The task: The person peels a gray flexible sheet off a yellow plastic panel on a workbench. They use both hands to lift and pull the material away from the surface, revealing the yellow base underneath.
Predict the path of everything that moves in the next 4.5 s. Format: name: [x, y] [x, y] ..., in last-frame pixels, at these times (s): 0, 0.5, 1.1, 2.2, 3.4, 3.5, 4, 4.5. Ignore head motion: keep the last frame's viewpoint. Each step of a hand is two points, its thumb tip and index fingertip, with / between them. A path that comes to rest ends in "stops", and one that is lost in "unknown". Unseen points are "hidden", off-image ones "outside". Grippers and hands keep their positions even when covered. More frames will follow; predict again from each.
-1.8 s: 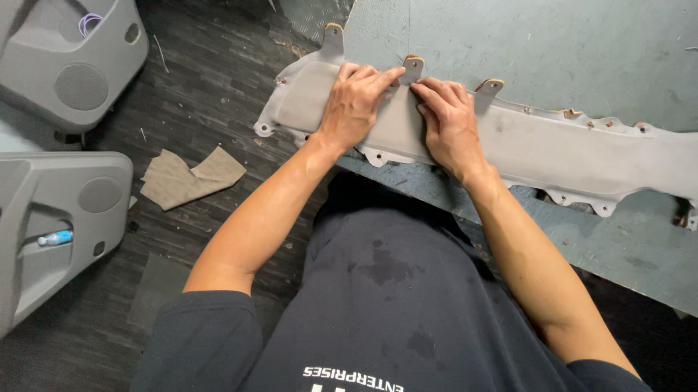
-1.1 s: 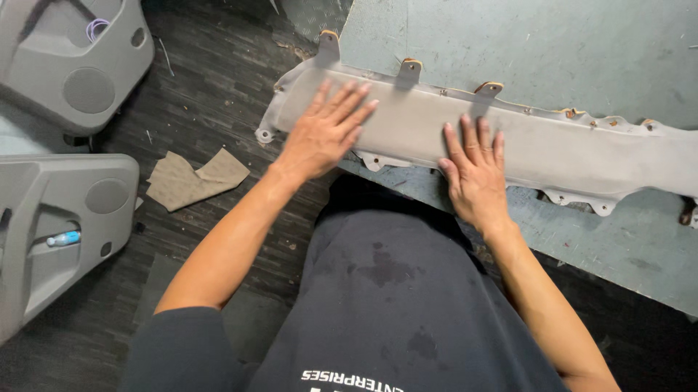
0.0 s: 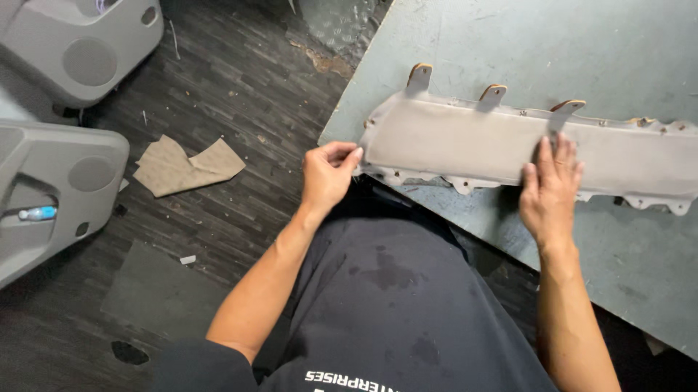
left hand: [360, 149]/[357, 146] [368, 174]/[365, 173] [374, 151]/[376, 144] [383, 155]/[382, 151] [378, 153]/[376, 150] stops
right hand: [528, 167]/[545, 137] [404, 179]/[410, 141] [404, 170]/[403, 154] [390, 156]/[394, 151] stops

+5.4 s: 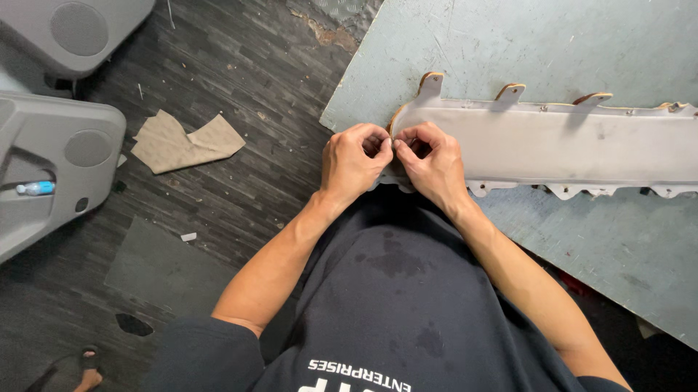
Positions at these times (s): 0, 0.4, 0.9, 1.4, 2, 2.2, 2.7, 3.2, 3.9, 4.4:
left hand: [390, 140]/[386, 138] [389, 139]/[385, 137] [387, 139]/[382, 136] [388, 144]/[384, 140] [381, 147]/[381, 138] [379, 142]/[380, 135] [377, 152]/[374, 152] [378, 158]/[374, 154] [372, 164]/[379, 162] [369, 167]/[375, 163]
right hand: [398, 144]/[402, 140] [399, 144]/[402, 140] [398, 143]/[402, 141] [399, 141]/[403, 141] [383, 160]/[393, 157] [391, 157]/[395, 151] [396, 155]/[399, 152] [394, 159]/[388, 154] [396, 162]/[389, 163] [389, 164]/[384, 158]

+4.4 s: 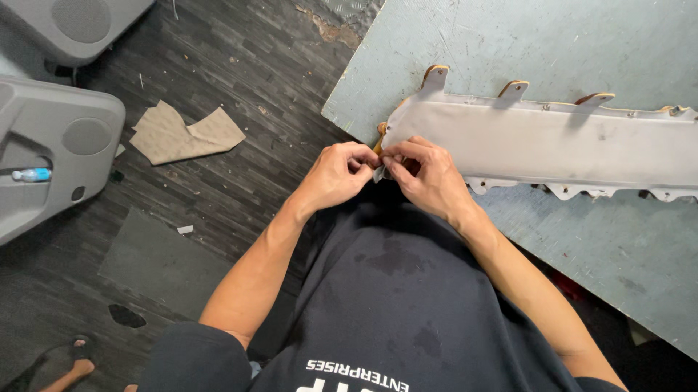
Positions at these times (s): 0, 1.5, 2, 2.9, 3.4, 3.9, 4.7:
yellow plastic panel: [378, 145] [381, 150] [379, 147] [382, 153] [392, 160] stops
left hand: [372, 165]/[378, 161] [378, 169]/[380, 170] [386, 171]/[380, 166] [378, 166]/[376, 162] [389, 159]/[373, 149] [390, 140]/[382, 137] [391, 134]/[384, 132]
right hand: [392, 163]/[387, 156] [396, 166]/[391, 161] [393, 177]/[388, 160] [409, 166]/[397, 153] [428, 141]/[431, 129] [408, 140]/[415, 135] [412, 133]/[417, 131]

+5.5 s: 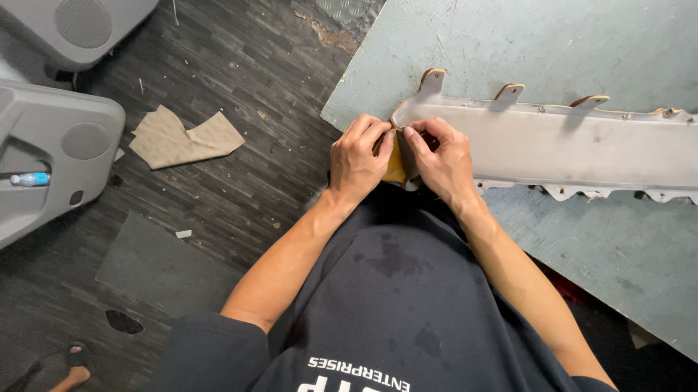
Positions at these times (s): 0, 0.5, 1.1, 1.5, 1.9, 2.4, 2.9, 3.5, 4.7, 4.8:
yellow plastic panel: [395, 163] [394, 162] [396, 165] [394, 165] [395, 166] [397, 167] [393, 162] [392, 158] [402, 132] [400, 128]
left hand: [393, 131]/[389, 127] [390, 130]/[391, 120] [396, 132]/[390, 122] [392, 132]/[391, 123] [391, 131]/[389, 125] [395, 132]/[395, 127] [386, 129]/[382, 125] [386, 126]/[384, 125] [405, 128]/[401, 102] [409, 143]/[408, 117]
right hand: [409, 130]/[412, 128] [401, 134]/[405, 127] [409, 131]/[410, 127] [406, 133]/[403, 125] [407, 132]/[403, 124] [405, 135]/[404, 126] [408, 132]/[407, 128] [416, 130]/[417, 127] [435, 148]/[443, 145] [434, 161]/[440, 159]

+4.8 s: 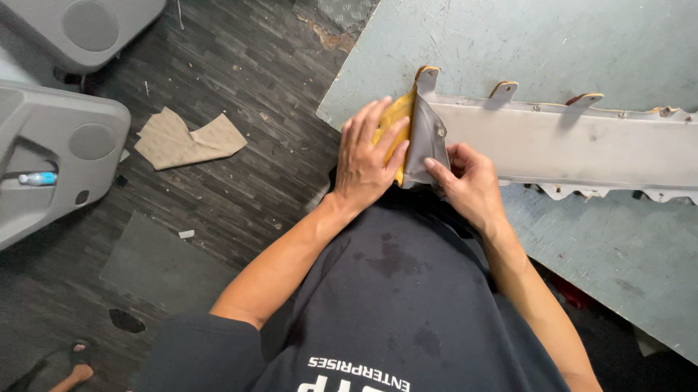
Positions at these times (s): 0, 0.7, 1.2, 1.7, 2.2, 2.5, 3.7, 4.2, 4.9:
gray flexible sheet: [542, 146] [560, 130] [574, 131] [575, 123] [581, 125] [585, 128] [589, 119] [584, 119] [582, 121]
yellow plastic panel: [395, 128] [406, 106] [416, 97] [401, 99] [404, 99] [405, 102] [399, 93] stops
left hand: [404, 144]/[402, 118] [408, 149]/[406, 120] [415, 135]/[413, 105] [407, 134]/[372, 121] [404, 139]/[378, 123] [402, 137]/[378, 123] [393, 131]/[380, 131] [365, 127]/[354, 126] [392, 126]/[354, 117]
right hand: [430, 162]/[435, 159] [443, 163]/[449, 163] [458, 152]/[464, 155] [451, 150]/[458, 153] [446, 147]/[458, 145] [470, 140]/[475, 134] [435, 154]/[418, 133] [454, 149]/[448, 104] [458, 147]/[444, 111]

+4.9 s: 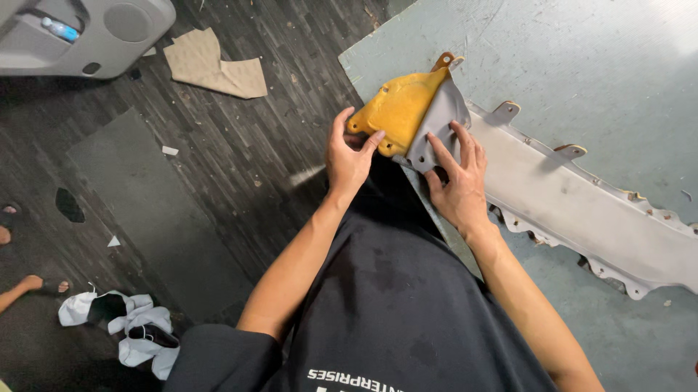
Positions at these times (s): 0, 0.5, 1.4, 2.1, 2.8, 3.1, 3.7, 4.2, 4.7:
gray flexible sheet: [537, 192] [538, 188] [543, 204] stops
yellow plastic panel: [398, 110] [404, 106] [395, 139] [399, 144] stops
left hand: [381, 133]/[352, 110] [380, 125]/[379, 106] [446, 78]/[440, 75] [448, 89]/[448, 77] [450, 86]/[450, 79] [450, 86]/[451, 79] [450, 82]/[447, 80] stops
right hand: [430, 175]/[429, 137] [442, 173]/[449, 133] [451, 105]/[463, 97] [463, 89]/[467, 92] [463, 92]/[464, 91] [458, 91]/[462, 86] [460, 87]/[460, 86] [463, 86]/[461, 84] [457, 89]/[461, 84]

